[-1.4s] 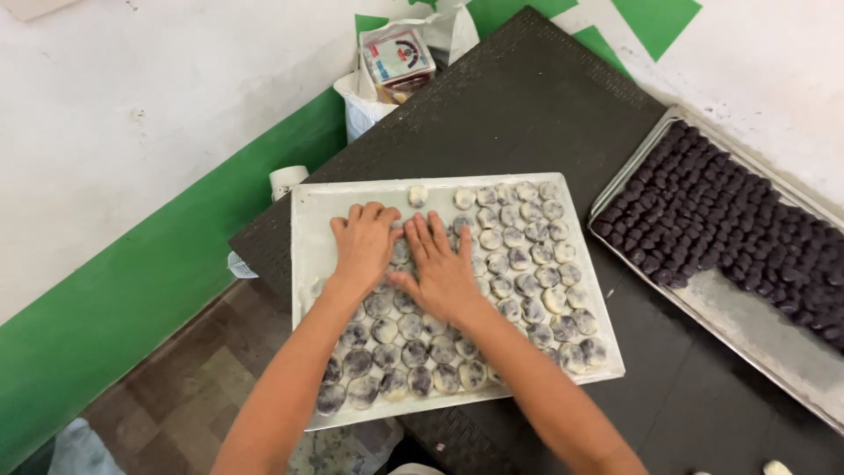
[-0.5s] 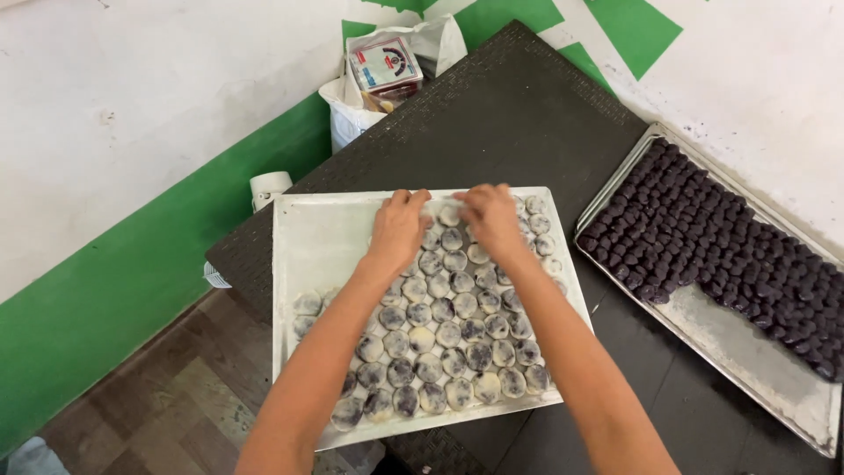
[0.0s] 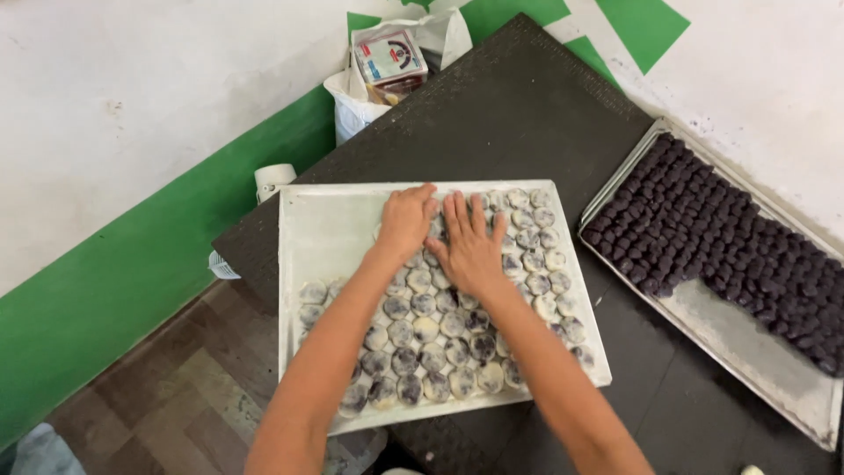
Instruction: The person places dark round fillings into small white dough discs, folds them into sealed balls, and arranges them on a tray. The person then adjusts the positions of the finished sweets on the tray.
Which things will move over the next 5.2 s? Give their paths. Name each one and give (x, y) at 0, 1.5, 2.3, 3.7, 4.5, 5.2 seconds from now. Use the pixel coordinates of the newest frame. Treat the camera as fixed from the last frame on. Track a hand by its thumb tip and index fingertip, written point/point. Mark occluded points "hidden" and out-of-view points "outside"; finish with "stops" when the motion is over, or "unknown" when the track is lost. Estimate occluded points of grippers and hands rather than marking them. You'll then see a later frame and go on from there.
filled white dough ball: hidden outside outside outside outside (379, 214)
filled white dough ball: hidden outside outside outside (666, 405) (401, 214)
left hand: (436, 203)/(435, 189) (281, 353)/(276, 320) (280, 353)/(273, 321) (392, 369)/(399, 327) (648, 464)/(652, 445) (383, 215)/(379, 206)
right hand: (428, 241)/(449, 203) (428, 405)/(456, 331) (412, 318)/(437, 255) (469, 307)/(483, 262) (664, 404)/(674, 391) (399, 210)/(402, 204)

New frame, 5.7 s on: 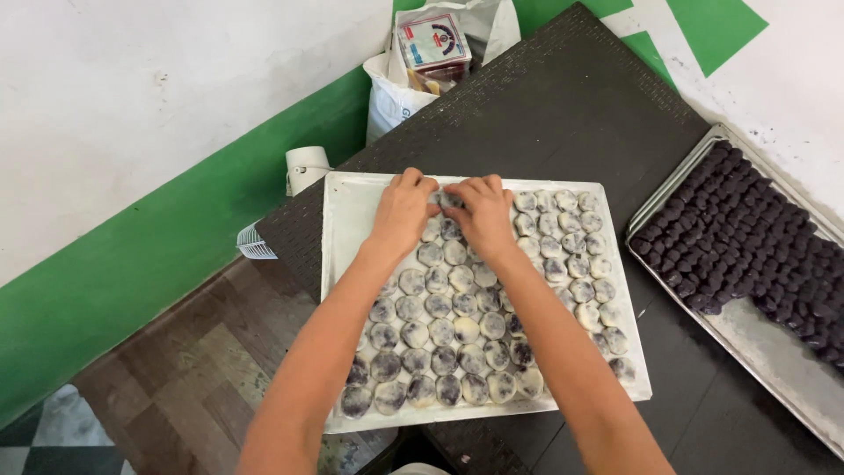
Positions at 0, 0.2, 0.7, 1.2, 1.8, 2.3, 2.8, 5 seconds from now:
left hand: (438, 207)/(434, 189) (438, 207)/(434, 190) (377, 240)/(379, 212) (319, 318)/(313, 286) (324, 321)/(325, 293) (323, 319)/(323, 291) (326, 319)/(324, 288) outside
right hand: (447, 212)/(448, 191) (442, 217)/(450, 182) (433, 279)/(456, 225) outside/(458, 413) (412, 430)/(447, 336) (400, 364)/(433, 284) (401, 300)/(435, 233) (745, 365)/(749, 349)

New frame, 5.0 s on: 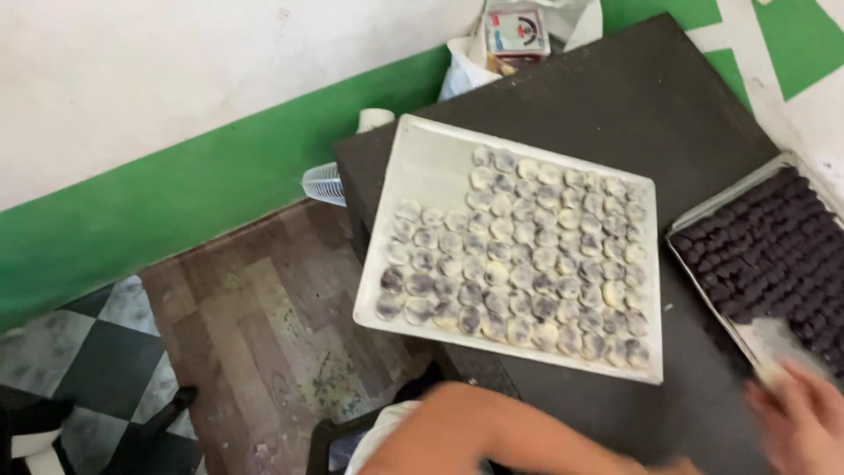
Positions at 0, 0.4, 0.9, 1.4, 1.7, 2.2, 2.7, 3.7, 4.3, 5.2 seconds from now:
filled white dough ball: hidden (492, 195) (455, 192) (450, 193) (450, 199) (450, 208) (450, 208) (450, 208) (450, 208) hidden
filled white dough ball: hidden hidden (432, 177) (438, 187) (429, 182) (453, 193) hidden hidden hidden hidden
filled white dough ball: hidden hidden hidden hidden hidden hidden hidden outside (448, 149) (440, 148)
left hand: outside/(699, 471) (450, 178)/(457, 166) (435, 169)/(433, 170) (440, 191)/(444, 180) (424, 169)/(438, 146) (441, 199)/(444, 185) (414, 163)/(424, 141) outside (425, 148)/(426, 144) (436, 168)/(434, 153)
right hand: (752, 355)/(759, 341) (481, 207)/(487, 188) (451, 181)/(455, 178) (448, 198)/(454, 172) (405, 218)/(438, 175) (466, 215)/(481, 178) (394, 228)/(429, 178) outside (451, 153)/(446, 145) (442, 174)/(445, 158)

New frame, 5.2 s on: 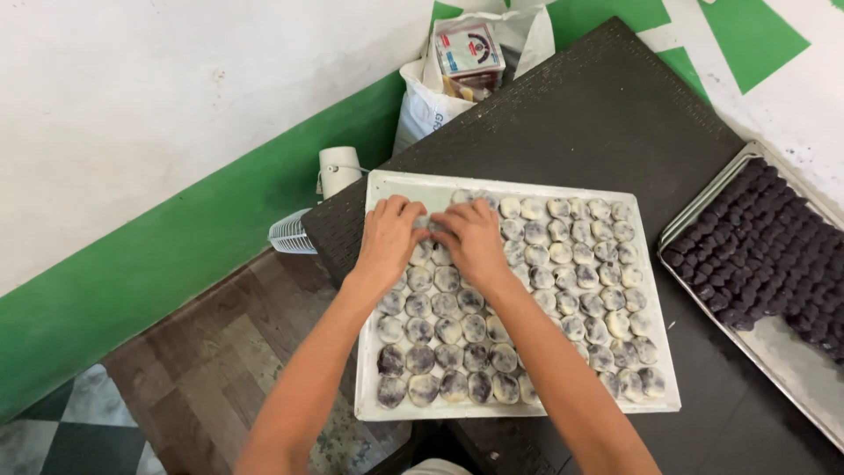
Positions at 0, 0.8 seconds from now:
left hand: (428, 233)/(422, 217) (389, 231)/(395, 208)
right hand: (434, 236)/(433, 218) (398, 286)/(432, 226)

